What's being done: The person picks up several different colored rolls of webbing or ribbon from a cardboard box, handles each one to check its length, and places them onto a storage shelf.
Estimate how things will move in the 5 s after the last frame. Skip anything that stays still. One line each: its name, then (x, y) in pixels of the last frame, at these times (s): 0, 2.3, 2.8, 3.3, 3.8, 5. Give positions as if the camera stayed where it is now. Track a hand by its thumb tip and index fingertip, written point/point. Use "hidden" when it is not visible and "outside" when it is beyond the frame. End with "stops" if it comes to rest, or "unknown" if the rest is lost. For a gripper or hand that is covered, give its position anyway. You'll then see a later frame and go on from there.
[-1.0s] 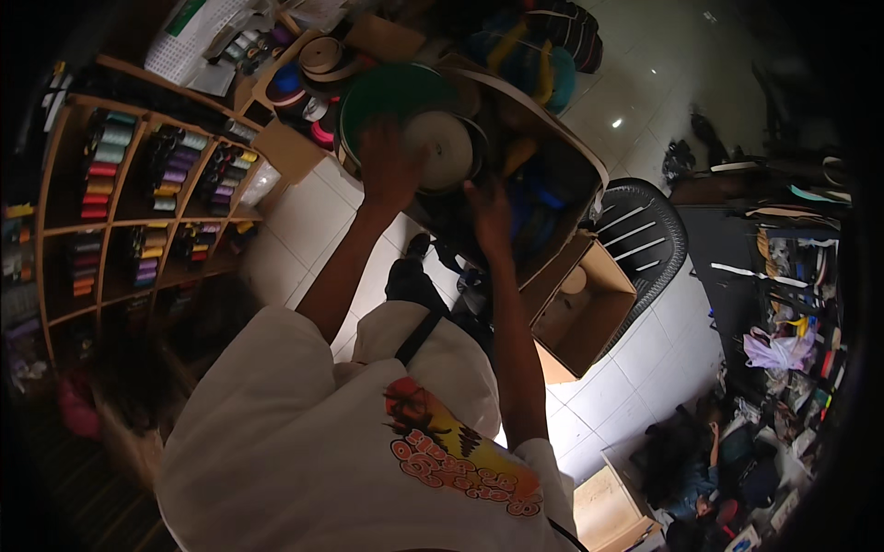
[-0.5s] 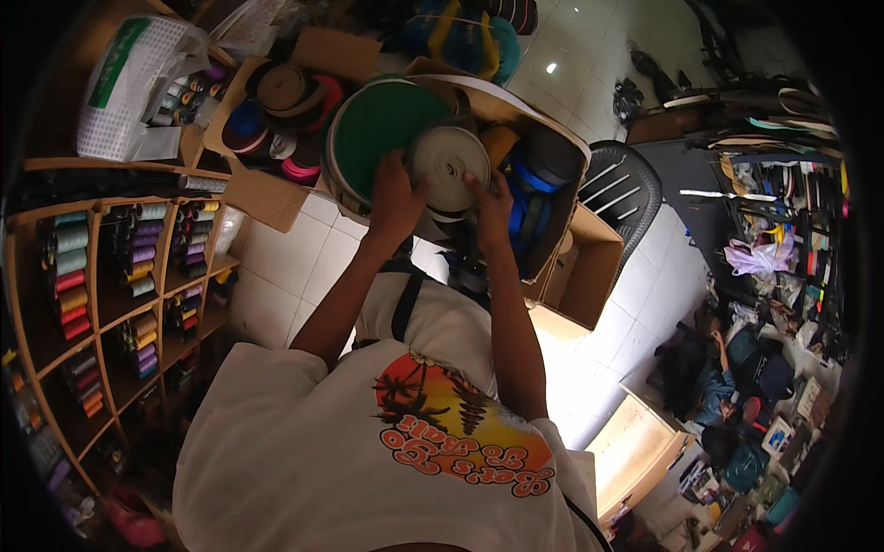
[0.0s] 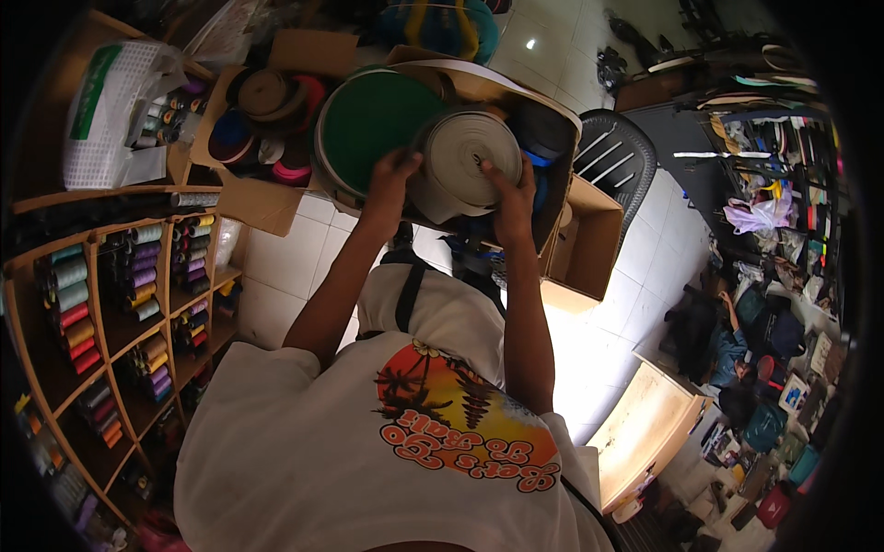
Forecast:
small grey-beige webbing roll: (472, 160) (634, 241) (558, 292) (551, 244) hidden hidden
left hand: (414, 158)/(410, 152) (661, 260)/(636, 234) (605, 271)/(594, 268) (584, 241)/(571, 227) (554, 261)/(553, 250) (347, 133)/(323, 117)
right hand: (486, 164)/(503, 147) (674, 274)/(671, 258) (608, 295)/(609, 282) (582, 251)/(577, 249) (560, 210)/(558, 209) (443, 129)/(454, 123)

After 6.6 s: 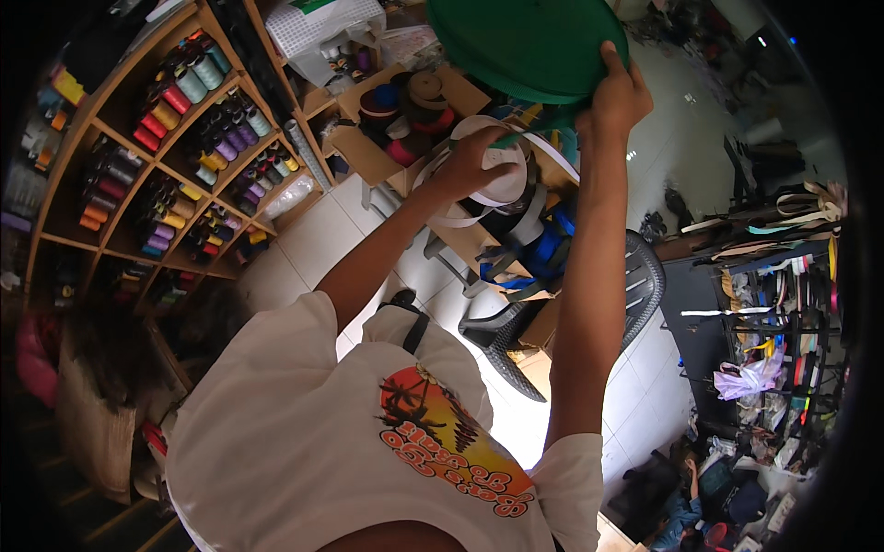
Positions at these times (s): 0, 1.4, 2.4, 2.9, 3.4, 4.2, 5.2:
large green webbing roll: (528, 30) (742, 334) (684, 498) (711, 486) (744, 463) (785, 388) (835, 327)
left hand: (504, 154)/(508, 135) (761, 246)/(744, 224) (702, 480)/(698, 468) (722, 470)/(720, 462) (745, 452)/(741, 444) (782, 377)/(775, 366) (838, 310)/(837, 302)
right hand: (605, 46)/(607, 42) (775, 389)/(780, 387) (691, 525)/(692, 520) (706, 515)/(704, 511) (736, 487)/(738, 481) (786, 399)/(788, 394) (836, 347)/(839, 337)

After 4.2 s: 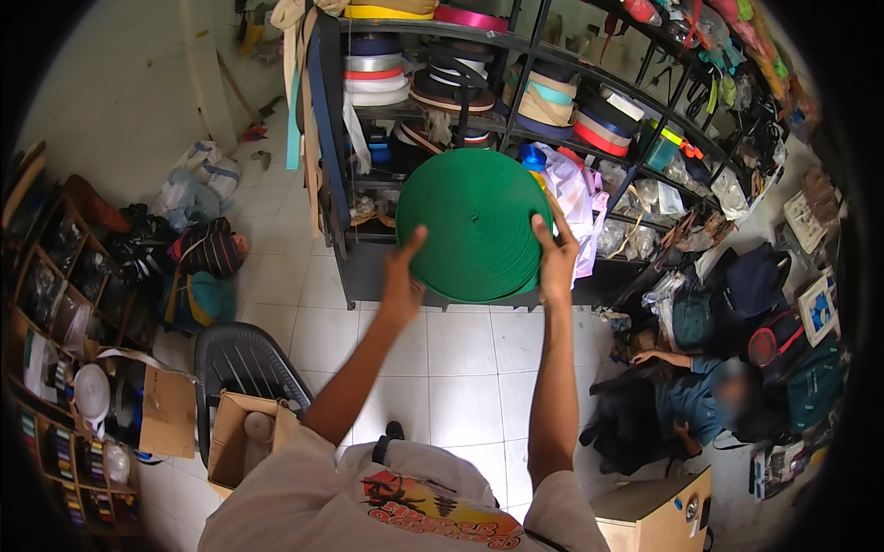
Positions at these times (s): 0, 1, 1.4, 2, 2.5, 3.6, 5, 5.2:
large green webbing roll: (475, 224) (480, 24) (469, 11) outside (486, 4) (492, 17) stops
left hand: (422, 230)/(424, 232) (446, 9)/(440, 12) (449, 2)/(444, 6) outside outside (476, 18)/(448, 10) (331, 176)/(321, 190) (276, 258)/(270, 275)
right hand: (534, 218)/(540, 202) (543, 27)/(537, 20) (509, 9)/(508, 9) outside outside/(516, 1) (506, 10)/(501, 16) (368, 169)/(361, 170) (324, 258)/(317, 258)

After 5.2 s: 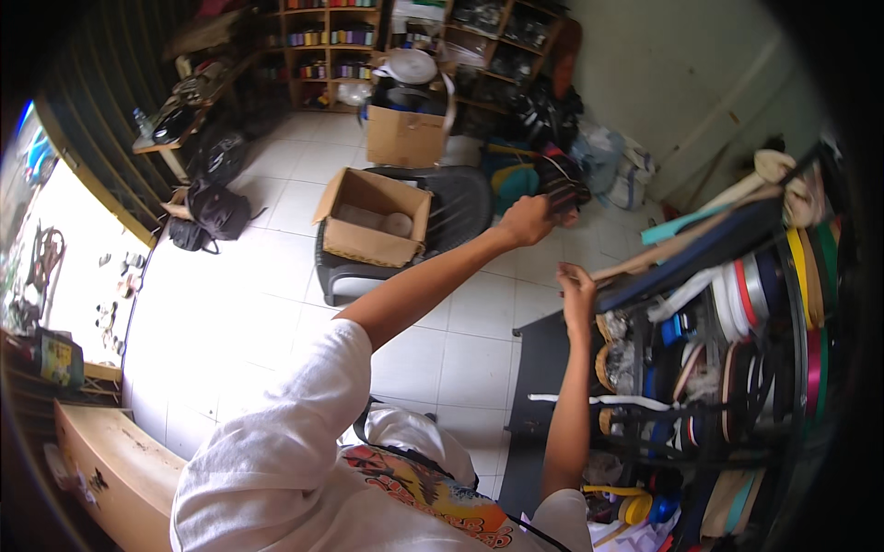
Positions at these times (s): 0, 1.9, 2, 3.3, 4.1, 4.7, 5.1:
large white webbing roll: (410, 66) (410, 66) (410, 66) (417, 72) (408, 38) (375, 39) (359, 39)
left hand: (559, 220)/(543, 218) (354, 74)/(357, 77) (359, 74)/(363, 76) (421, 76)/(418, 82) (425, 46)/(431, 56) (405, 52)/(405, 62) (399, 52)/(392, 58)
right hand: (564, 274)/(564, 268) (342, 97)/(347, 104) (346, 97)/(351, 104) (408, 92)/(406, 102) (393, 53)/(401, 63) (356, 55)/(360, 68) (338, 57)/(343, 70)

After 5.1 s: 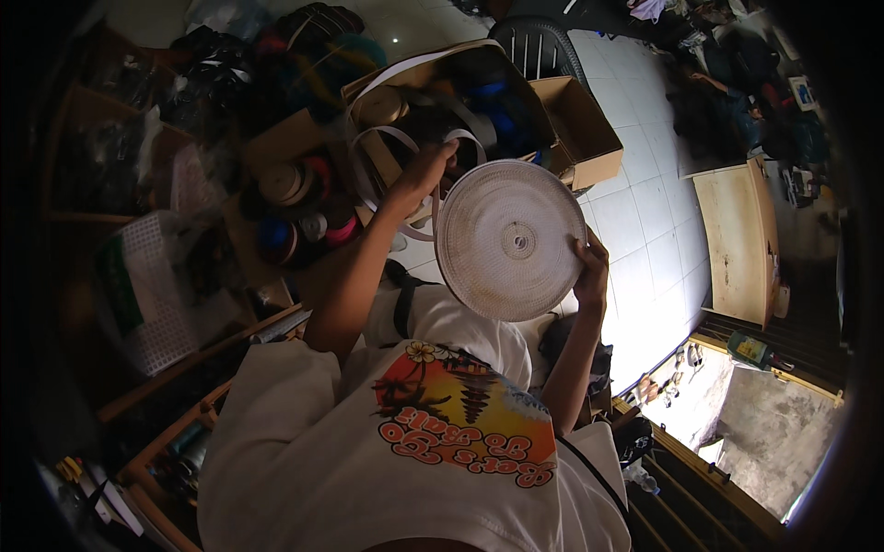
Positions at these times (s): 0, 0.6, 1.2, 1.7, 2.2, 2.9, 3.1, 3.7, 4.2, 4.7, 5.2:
large white webbing roll: (514, 240) (639, 325) (701, 306) (711, 299) (741, 251) (751, 286) (746, 306) (743, 318) (761, 290) (753, 233) (740, 211)
left hand: (455, 142)/(456, 163) (619, 248)/(593, 253) (670, 259)/(650, 266) (685, 210)/(661, 207) (679, 141)/(682, 159) (762, 214)/(744, 232) (760, 231)/(742, 250) (756, 259)/(735, 272) (768, 251)/(754, 265) (736, 198)/(717, 209) (696, 155)/(696, 166)
right hand: (576, 243)/(572, 219) (661, 294)/(656, 273) (684, 326)/(693, 317) (704, 320)/(712, 297) (728, 294)/(724, 284) (730, 313)/(727, 297) (730, 325)/(727, 305) (726, 334)/(722, 312) (741, 316)/(736, 297) (746, 254)/(738, 227) (738, 194)/(716, 170)

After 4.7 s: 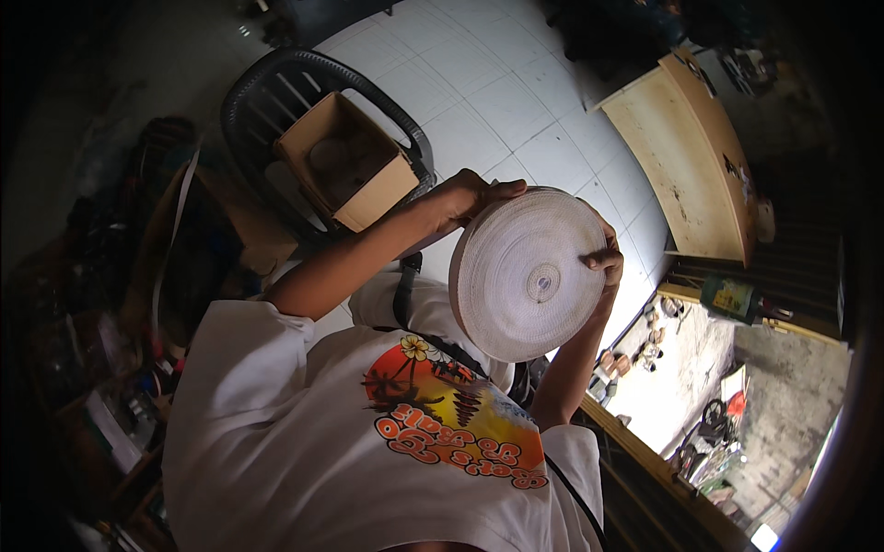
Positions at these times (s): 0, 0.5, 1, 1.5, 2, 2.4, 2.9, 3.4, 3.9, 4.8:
large white webbing roll: (533, 275) (493, 218) (554, 237) (547, 212) (526, 191) (551, 151) (624, 147) (662, 132) (687, 102) (630, 50)
left hand: (527, 183)/(510, 208) (407, 153)/(420, 168) (530, 194)/(480, 193) (515, 192)/(494, 198) (492, 239)/(478, 233) (541, 196)/(519, 193) (627, 145)/(598, 144) (634, 94)/(619, 105) (636, 55)/(654, 74) outside/(590, 9)
right hand: (595, 271)/(576, 219) (533, 170)/(482, 142) (586, 178)/(518, 160) (590, 170)/(552, 142) (583, 171)/(562, 153) (598, 138)/(569, 127) (639, 124)/(614, 103) (681, 114)/(655, 88) (690, 99)/(674, 88) (651, 38)/(620, 20)

